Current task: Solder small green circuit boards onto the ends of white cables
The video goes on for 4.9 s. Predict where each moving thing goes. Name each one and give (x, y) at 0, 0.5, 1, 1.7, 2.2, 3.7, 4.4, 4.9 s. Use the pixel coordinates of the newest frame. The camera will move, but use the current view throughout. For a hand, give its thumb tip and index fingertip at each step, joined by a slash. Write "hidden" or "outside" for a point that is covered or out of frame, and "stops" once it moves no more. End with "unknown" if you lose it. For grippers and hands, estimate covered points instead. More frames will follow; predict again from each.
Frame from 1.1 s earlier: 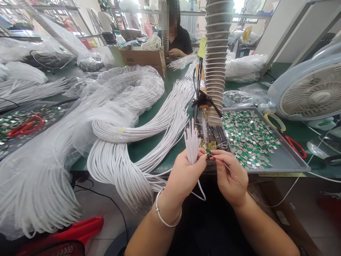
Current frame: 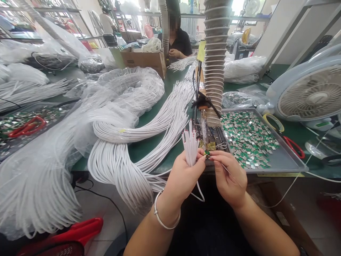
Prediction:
bunch of white cables: (191, 151) (200, 174) (186, 169) (186, 171) (194, 177) (195, 169) (194, 160) (194, 156)
thin solder wire: (270, 207) (275, 215) (314, 218) (304, 222) (289, 241) (272, 229) (267, 216) (271, 216)
small green circuit board: (207, 153) (210, 171) hidden hidden hidden hidden hidden hidden
small green circuit board: hidden hidden hidden hidden (220, 168) (210, 165) (209, 160) (209, 155)
left hand: (206, 157)/(203, 162) (212, 176)/(215, 183) (202, 172)/(201, 175) (203, 177)/(205, 175) (210, 179)/(213, 186) (208, 169)/(208, 168) (206, 162)/(205, 161) (207, 158)/(206, 158)
right hand: (216, 163)/(210, 160) (218, 174)/(210, 170) (245, 150)/(238, 149) (246, 147)/(242, 147) (226, 170)/(223, 168) (214, 168)/(210, 168) (224, 172)/(220, 160) (218, 166)/(211, 161)

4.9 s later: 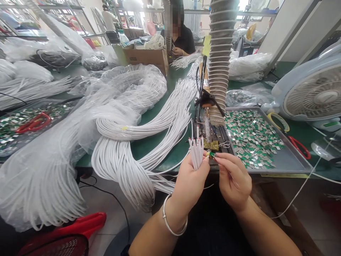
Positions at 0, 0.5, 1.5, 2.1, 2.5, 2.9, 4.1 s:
bunch of white cables: (197, 154) (197, 151) (198, 153) (194, 156) (195, 154) (194, 151) (198, 162)
thin solder wire: (276, 218) (275, 217) (272, 215) (271, 216) (272, 215) (275, 211) (276, 214)
left hand: (210, 157)/(209, 157) (210, 154)/(208, 153) (211, 157)/(209, 156) (210, 162)/(209, 165) (209, 160)/(209, 163) (208, 155)/(208, 160) (211, 163)/(214, 167)
right hand: (221, 165)/(214, 160) (219, 163)/(213, 157) (222, 164)/(215, 157) (219, 165)/(212, 161) (224, 165)/(224, 154) (220, 161)/(215, 158) (219, 166)/(213, 162)

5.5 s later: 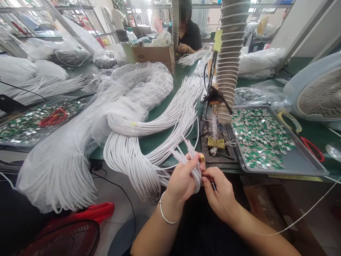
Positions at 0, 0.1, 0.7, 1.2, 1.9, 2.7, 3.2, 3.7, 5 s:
bunch of white cables: (191, 161) (191, 161) (190, 161) (189, 161) (210, 175) (198, 165) (198, 163) (199, 163) (201, 163)
thin solder wire: (274, 234) (274, 234) (271, 231) (273, 239) (288, 240) (335, 238) (326, 238) (319, 237) (285, 225)
left hand: (200, 156)/(201, 157) (200, 156)/(201, 158) (202, 158)/(203, 160) (199, 157)/(200, 158) (219, 179)/(226, 178) (207, 164)/(209, 166) (210, 163)/(209, 163) (211, 162)/(211, 163) (216, 163)/(215, 161)
right hand: (206, 178)/(202, 177) (206, 178)/(203, 176) (204, 178)/(203, 181) (203, 181)/(200, 181) (229, 184)/(222, 170) (260, 159)/(254, 156) (258, 153)/(253, 153) (256, 156)/(252, 154) (224, 162)/(222, 163)

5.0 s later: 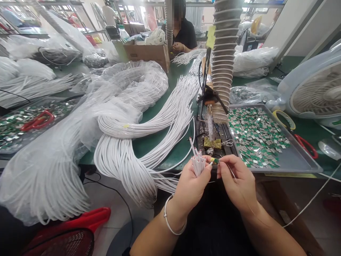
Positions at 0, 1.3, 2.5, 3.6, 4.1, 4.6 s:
bunch of white cables: (198, 165) (197, 156) (197, 151) (198, 161) (198, 157) (197, 151)
thin solder wire: (283, 227) (277, 214) (276, 212) (278, 219) (276, 214) (277, 211)
small green circuit board: (216, 161) (214, 153) (216, 149) (216, 161) (213, 154) (212, 150)
left hand: (213, 165)/(212, 162) (213, 157)/(212, 155) (212, 153)/(211, 152) (213, 163)/(212, 167) (211, 159)/(211, 164) (209, 153)/(209, 156)
right hand: (221, 163)/(219, 164) (224, 166)/(217, 160) (222, 161)/(216, 155) (222, 164)/(217, 161) (227, 165)/(226, 157) (222, 160)/(217, 158)

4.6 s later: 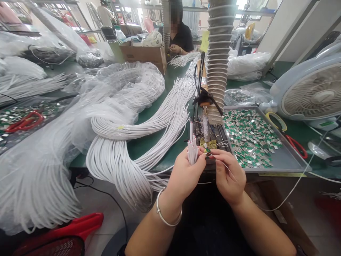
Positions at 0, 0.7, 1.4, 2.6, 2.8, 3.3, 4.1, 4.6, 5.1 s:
bunch of white cables: (192, 153) (192, 152) (194, 162) (187, 167) (187, 167) (193, 171) (198, 171) (195, 168) (196, 167)
thin solder wire: (270, 210) (269, 209) (271, 214) (304, 214) (303, 217) (299, 229) (281, 225) (278, 222) (274, 220)
small green circuit board: (208, 151) (209, 149) (210, 158) hidden hidden hidden hidden hidden hidden
small green circuit board: hidden hidden hidden hidden hidden (234, 157) (212, 170) (213, 167) (211, 164)
left hand: (205, 154)/(204, 158) (206, 153)/(205, 157) (208, 162)/(209, 167) (200, 167)/(201, 166) (197, 166)/(202, 165) (203, 169)/(209, 169) (208, 169)/(212, 173) (206, 166)/(210, 170) (210, 165)/(210, 166)
right hand: (217, 161)/(212, 159) (217, 160)/(212, 156) (219, 165)/(212, 163) (240, 150)/(236, 151) (241, 149)/(237, 149) (240, 156)/(234, 156) (216, 167)/(215, 175) (219, 165)/(215, 166) (216, 165)/(214, 168)

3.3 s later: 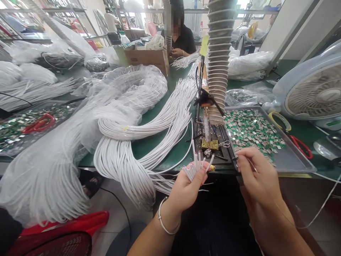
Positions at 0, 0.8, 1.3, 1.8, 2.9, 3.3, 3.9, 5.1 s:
bunch of white cables: (195, 171) (199, 171) (196, 168) (197, 166) (197, 158) (197, 156) (197, 153) (196, 160)
thin solder wire: (301, 228) (281, 224) (279, 221) (275, 219) (269, 212) (270, 210) (269, 210) (277, 212)
small green circuit board: (235, 157) (213, 169) (214, 167) (213, 163) (213, 155) (212, 152) (212, 150) (212, 158)
left hand: (204, 169)/(211, 169) (209, 169)/(213, 172) (208, 166)/(212, 169) (211, 164)/(211, 166) (210, 156)/(209, 156) (208, 155)/(209, 154) (208, 152)/(208, 153) (208, 158)/(209, 163)
right hand: (241, 156)/(235, 156) (218, 166)/(216, 174) (220, 164)/(216, 166) (218, 164)/(215, 167) (222, 168)/(217, 162) (220, 165)/(214, 158) (220, 162)/(214, 157) (216, 160)/(212, 159)

